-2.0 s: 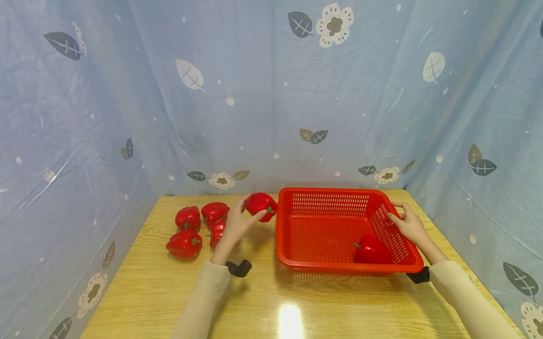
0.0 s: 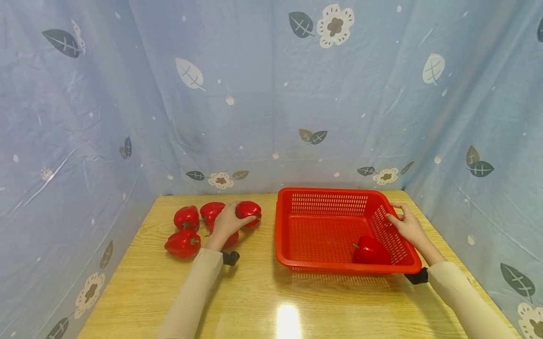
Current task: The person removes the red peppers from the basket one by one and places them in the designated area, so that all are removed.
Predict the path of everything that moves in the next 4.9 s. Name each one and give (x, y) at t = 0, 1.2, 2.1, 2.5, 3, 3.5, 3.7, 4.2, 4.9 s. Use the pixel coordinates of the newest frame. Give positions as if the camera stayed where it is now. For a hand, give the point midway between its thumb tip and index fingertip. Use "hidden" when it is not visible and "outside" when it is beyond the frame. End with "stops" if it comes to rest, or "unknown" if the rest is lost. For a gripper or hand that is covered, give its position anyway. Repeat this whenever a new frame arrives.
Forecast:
left hand: (248, 210) (243, 212) (251, 205) (260, 201) (276, 201) (286, 202) (290, 203) (302, 203) (321, 204)

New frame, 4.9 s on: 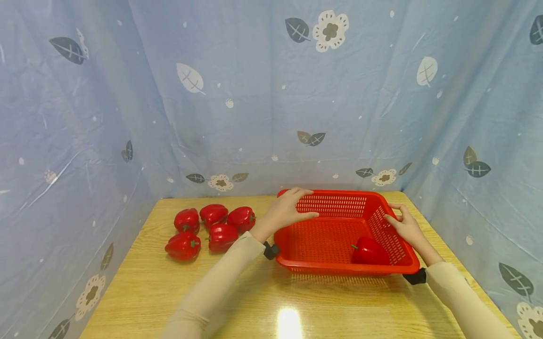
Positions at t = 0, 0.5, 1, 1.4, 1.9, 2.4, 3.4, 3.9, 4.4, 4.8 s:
left hand: (319, 204) (333, 211) (343, 216) (351, 219) (358, 224) (368, 230) (373, 240) stops

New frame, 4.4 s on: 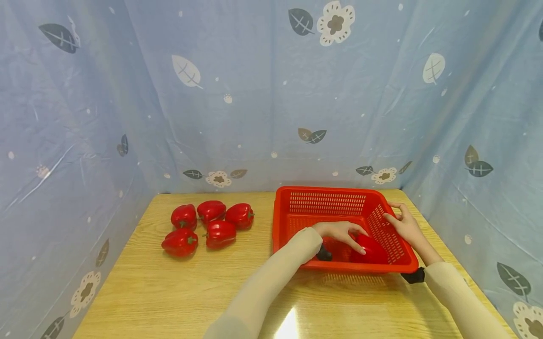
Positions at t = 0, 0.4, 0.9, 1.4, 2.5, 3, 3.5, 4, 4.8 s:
red bell pepper: (369, 250) (370, 248) (370, 243) (372, 237) (370, 234) (365, 233) (359, 230) (355, 231) (341, 230)
left hand: (370, 246) (371, 242) (370, 237) (372, 232) (370, 231) (364, 231) (358, 230) (354, 231) (339, 229)

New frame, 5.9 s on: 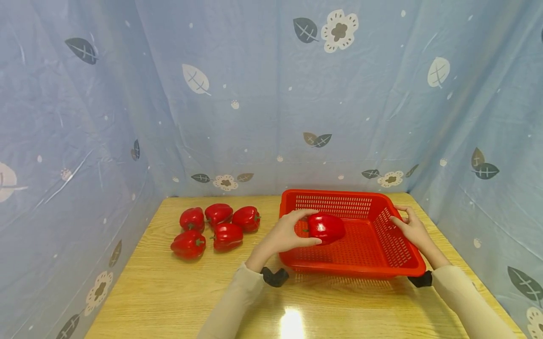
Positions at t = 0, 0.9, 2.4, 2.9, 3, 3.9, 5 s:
red bell pepper: (326, 228) (304, 223) (263, 222) (256, 232) (254, 235) (246, 243) (243, 246)
left hand: (322, 228) (301, 223) (258, 224) (253, 235) (251, 237) (243, 244) (240, 242)

